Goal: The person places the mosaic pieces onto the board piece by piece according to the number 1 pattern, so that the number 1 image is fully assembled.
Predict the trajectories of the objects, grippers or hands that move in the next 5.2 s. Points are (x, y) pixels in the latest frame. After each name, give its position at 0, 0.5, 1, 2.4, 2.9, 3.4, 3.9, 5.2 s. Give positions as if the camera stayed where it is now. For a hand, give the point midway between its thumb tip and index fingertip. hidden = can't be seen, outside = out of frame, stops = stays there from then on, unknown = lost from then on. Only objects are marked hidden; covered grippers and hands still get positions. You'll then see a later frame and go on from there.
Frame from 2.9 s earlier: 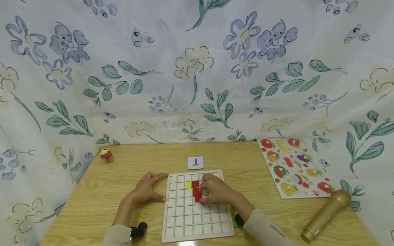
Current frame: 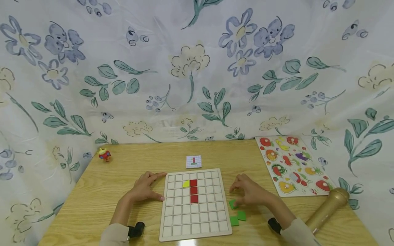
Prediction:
green square tile: (233, 204) (233, 204) (233, 203) (215, 204) (211, 204) (204, 205) (199, 207) (186, 208)
right hand: (227, 200) (228, 203) (231, 204) (213, 207) (208, 206) (202, 207) (198, 209) (185, 212)

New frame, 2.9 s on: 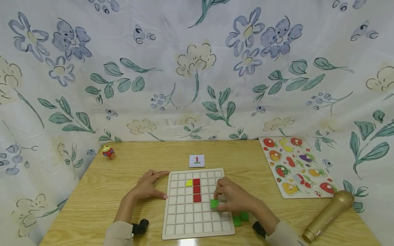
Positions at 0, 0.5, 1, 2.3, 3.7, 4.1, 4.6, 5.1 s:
green square tile: (214, 204) (208, 204) (203, 206) (190, 207) stops
right hand: (211, 206) (205, 206) (201, 208) (189, 210) (199, 206) (206, 209) (215, 214) (223, 217)

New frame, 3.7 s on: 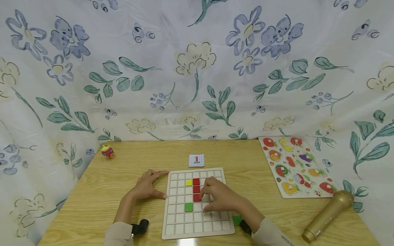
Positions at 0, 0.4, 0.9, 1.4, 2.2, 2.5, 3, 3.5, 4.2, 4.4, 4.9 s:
green square tile: (237, 220) (237, 220) (237, 220) (237, 220) (237, 220) (237, 219) (237, 219) (238, 218) (232, 214) (228, 213) (222, 212)
right hand: (198, 206) (206, 209) (214, 214) (223, 217) (231, 223) (231, 222) (232, 223) (233, 222) (226, 217) (223, 216) (216, 215)

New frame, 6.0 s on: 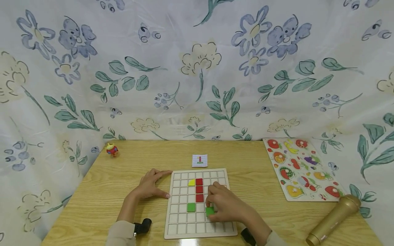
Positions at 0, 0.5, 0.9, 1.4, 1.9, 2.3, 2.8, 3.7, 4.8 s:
green square tile: (210, 211) (205, 207) (202, 206) stops
right hand: (206, 213) (201, 210) (199, 208) (196, 208) (196, 207) (201, 207) (211, 208) (232, 211) (241, 218)

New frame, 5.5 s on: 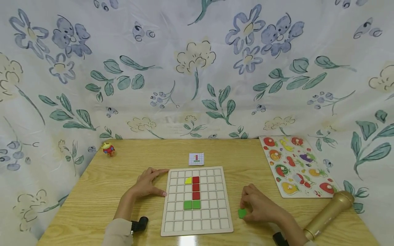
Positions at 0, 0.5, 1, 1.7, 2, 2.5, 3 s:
green square tile: (242, 213) (234, 208) (226, 204) (215, 203) (213, 202) (208, 203) (204, 204)
right hand: (239, 216) (230, 210) (223, 206) (212, 206) (209, 205) (205, 205) (201, 205)

